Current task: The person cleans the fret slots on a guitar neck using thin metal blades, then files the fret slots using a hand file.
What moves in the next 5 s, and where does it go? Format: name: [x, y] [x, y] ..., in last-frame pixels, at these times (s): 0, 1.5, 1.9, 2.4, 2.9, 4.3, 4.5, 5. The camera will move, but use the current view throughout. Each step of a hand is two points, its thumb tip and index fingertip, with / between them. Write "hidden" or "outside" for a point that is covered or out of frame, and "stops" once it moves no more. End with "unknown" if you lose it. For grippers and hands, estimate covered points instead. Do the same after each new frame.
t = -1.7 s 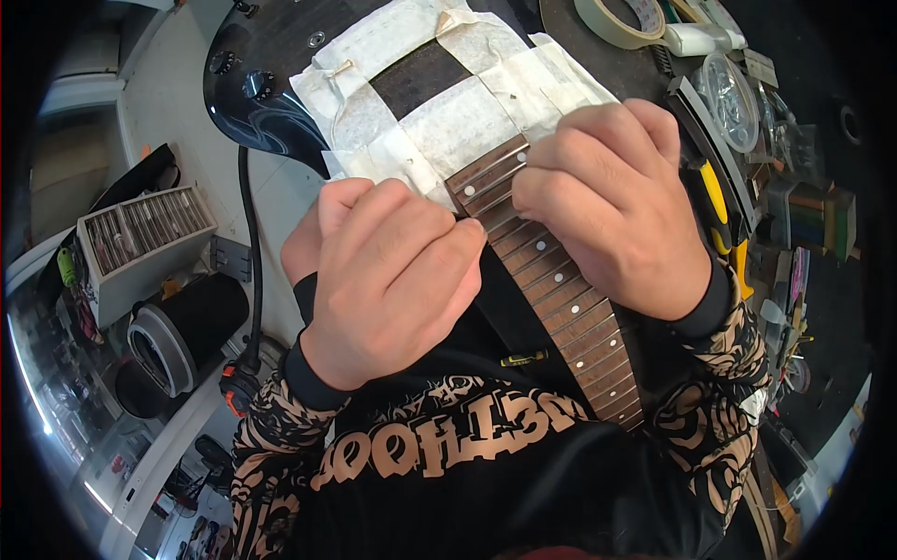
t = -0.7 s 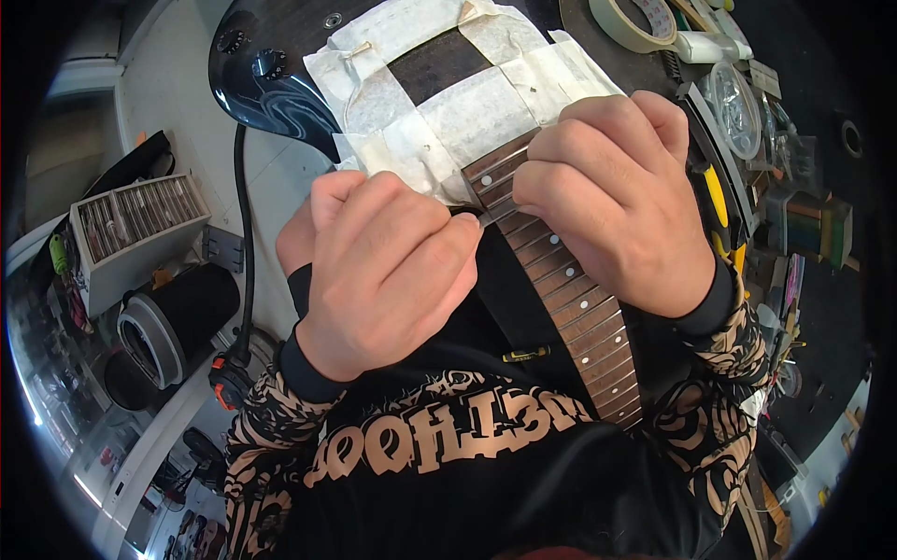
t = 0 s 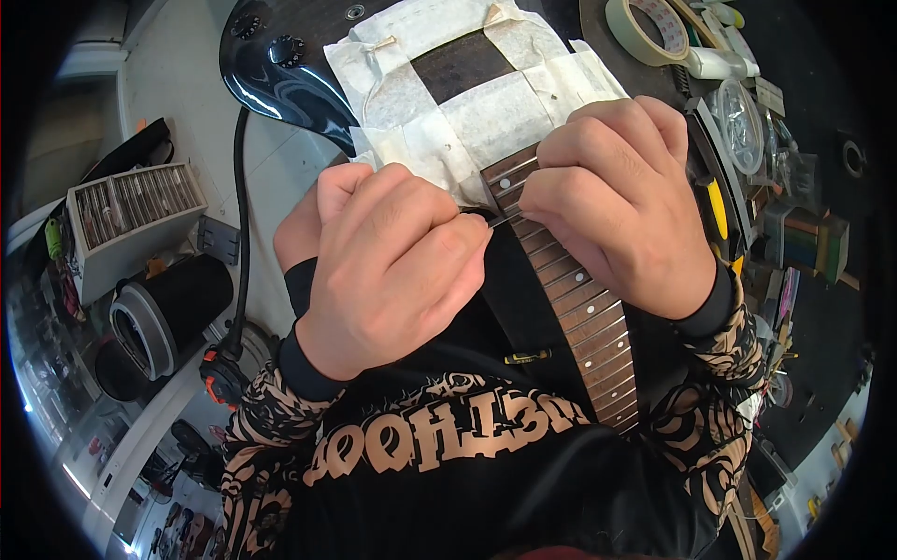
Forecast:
thin metal blade: [506, 217] [505, 222] [515, 232] [527, 217] [526, 234] [566, 190] [565, 189] [550, 191]
left hand: [457, 235]/[474, 229] [455, 238]/[472, 232] [467, 249]/[487, 239] [473, 236]/[489, 229] [472, 250]/[497, 247] [508, 212]/[532, 209] [505, 214]/[536, 203] [494, 218]/[525, 205]
right hand: [548, 217]/[540, 194] [549, 214]/[545, 199] [556, 224]/[551, 206] [571, 213]/[572, 193] [565, 231]/[566, 213] [600, 182]/[614, 164] [599, 183]/[613, 166] [584, 190]/[595, 171]

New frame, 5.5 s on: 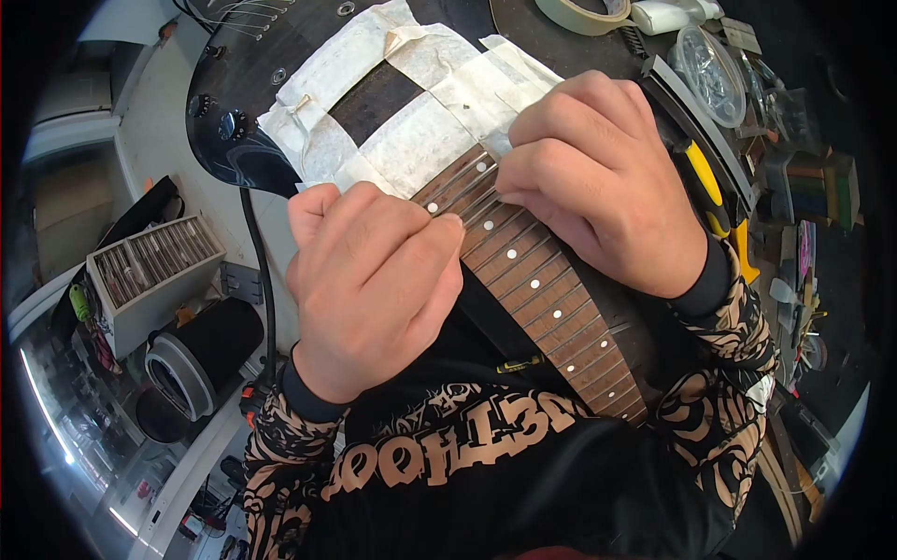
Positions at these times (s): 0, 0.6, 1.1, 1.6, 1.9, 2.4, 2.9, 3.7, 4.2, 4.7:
thin metal blade: [481, 209] [475, 209] [479, 212] [476, 210] [482, 204] [481, 190] [480, 195] [606, 138] [695, 289] [675, 280]
left hand: [435, 253]/[451, 227] [433, 256]/[446, 226] [434, 254]/[448, 230] [432, 241]/[446, 231] [424, 241]/[435, 226] [424, 230]/[432, 219] [431, 222]/[451, 207] [464, 409]/[479, 410] [524, 377]/[535, 365] [497, 388]/[518, 374]
right hand: [525, 199]/[518, 182] [516, 197]/[512, 182] [524, 199]/[510, 185] [521, 196]/[514, 187] [529, 191]/[520, 170] [530, 174]/[517, 148] [530, 178]/[533, 159] [693, 157]/[702, 147] [722, 306]/[723, 297] [732, 295]/[739, 279]

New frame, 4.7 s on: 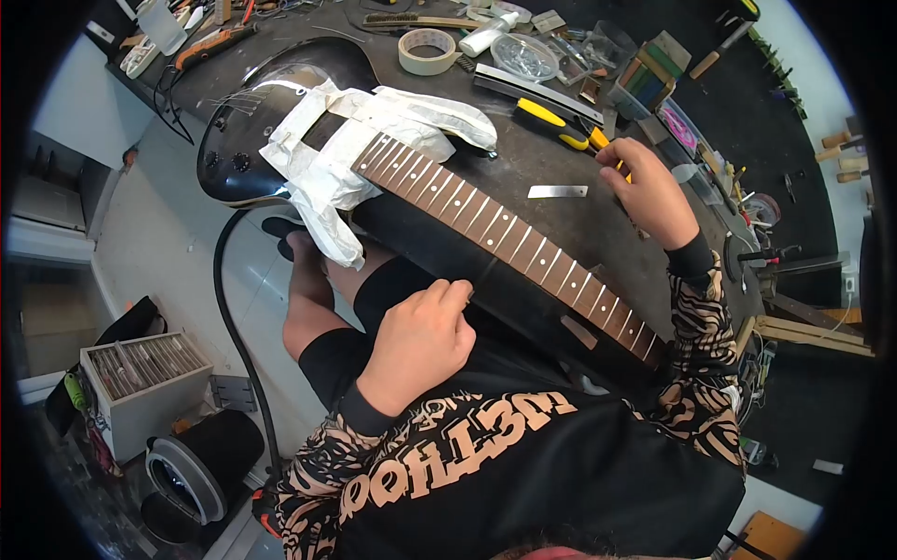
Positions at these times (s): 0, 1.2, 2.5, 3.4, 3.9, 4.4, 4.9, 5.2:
hand file with yellow and black handle: [528, 109] [526, 106] [332, 261] [342, 275] stops
left hand: [455, 317]/[465, 292] [465, 289]/[459, 281] [320, 310]/[313, 250] [317, 332]/[322, 267] [315, 331]/[323, 264] [315, 327]/[324, 265] [327, 319]/[328, 252] [318, 326]/[323, 261]
right hand: [607, 170]/[607, 159] [553, 139]/[558, 113] [408, 196]/[372, 172] [415, 205]/[373, 180] stops

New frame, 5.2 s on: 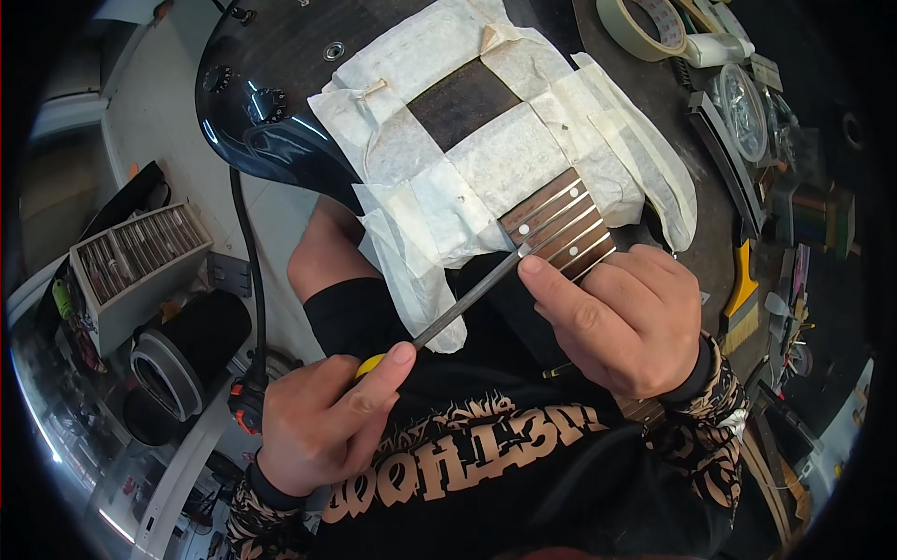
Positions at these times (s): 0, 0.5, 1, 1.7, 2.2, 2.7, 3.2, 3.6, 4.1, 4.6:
hand file with yellow and black handle: [425, 337] [424, 336] [425, 333] [433, 326] [427, 328] [437, 323] [437, 317] [437, 317] [434, 318] [440, 315]
left hand: [376, 397]/[407, 344] [370, 394]/[405, 339] [364, 394]/[403, 339] [384, 388]/[424, 329] [376, 391]/[417, 336] [386, 389]/[432, 327] [383, 379]/[428, 320] [381, 383]/[428, 321] [381, 383]/[427, 321] [386, 381]/[434, 317]
right hand: [567, 309]/[528, 258] [574, 318]/[531, 257] [576, 317]/[536, 257] [576, 321]/[540, 256] [576, 315]/[545, 249] [572, 291]/[556, 237] [572, 290]/[555, 237] [574, 292]/[557, 230] [570, 297]/[557, 236] [573, 294]/[562, 229]

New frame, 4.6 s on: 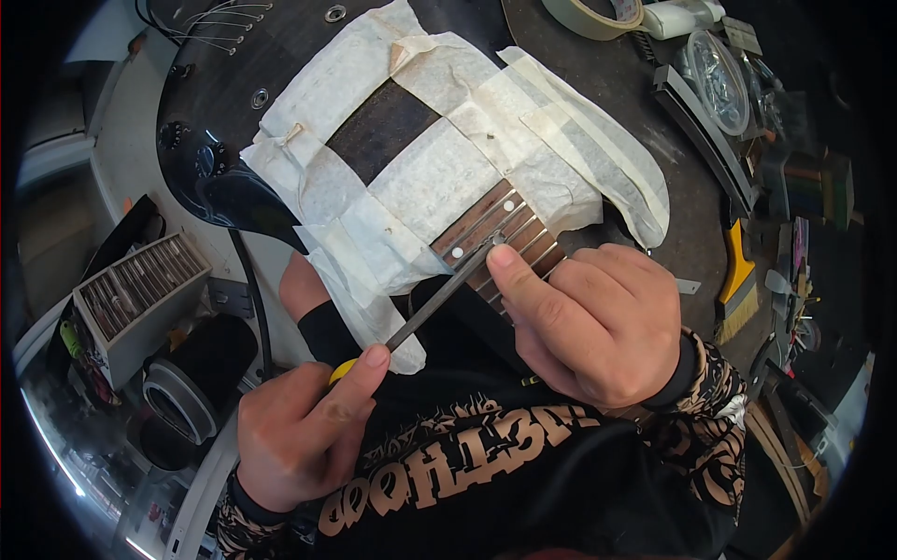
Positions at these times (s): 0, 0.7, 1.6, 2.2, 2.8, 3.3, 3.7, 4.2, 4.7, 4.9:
hand file with yellow and black handle: [399, 337] [403, 338] [418, 324] [420, 322] [418, 322] [335, 346] [381, 360] stops
left hand: [359, 401]/[386, 344] [344, 407]/[380, 346] [362, 399]/[400, 339] [369, 394]/[407, 332] [363, 394]/[405, 327] [321, 402]/[325, 351] [336, 416]/[356, 370] [341, 413]/[358, 367] [343, 417]/[362, 369] [353, 415]/[366, 368]
right hand: [530, 307]/[499, 247] [535, 307]/[499, 243] [543, 279]/[511, 238] [540, 286]/[520, 226] [543, 269]/[520, 233] [552, 277]/[502, 249] [544, 329]/[485, 285] [527, 329]/[461, 288] stops

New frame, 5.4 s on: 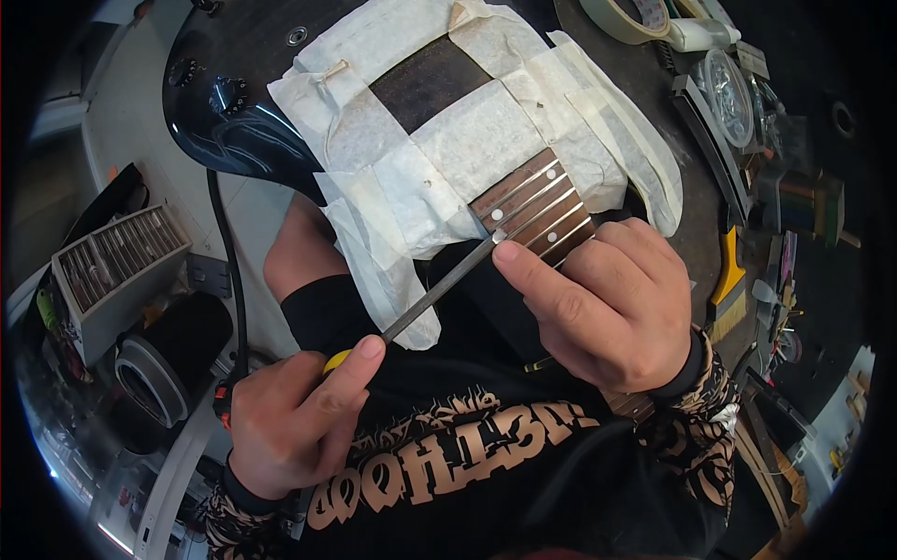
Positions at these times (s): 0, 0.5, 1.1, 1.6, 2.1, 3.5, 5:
hand file with yellow and black handle: [395, 330] [399, 328] [404, 326] [411, 319] [418, 311] [583, 351] [475, 418]
left hand: [338, 394]/[373, 337] [340, 392]/[376, 334] [356, 393]/[391, 331] [360, 386]/[399, 323] [363, 382]/[407, 317] [491, 385]/[583, 344] [462, 424]/[478, 412]
right hand: [558, 293]/[500, 249] [555, 307]/[506, 243] [556, 304]/[518, 238] [560, 296]/[527, 227] [562, 297]/[534, 225] [640, 321]/[645, 271] [672, 345]/[681, 337]

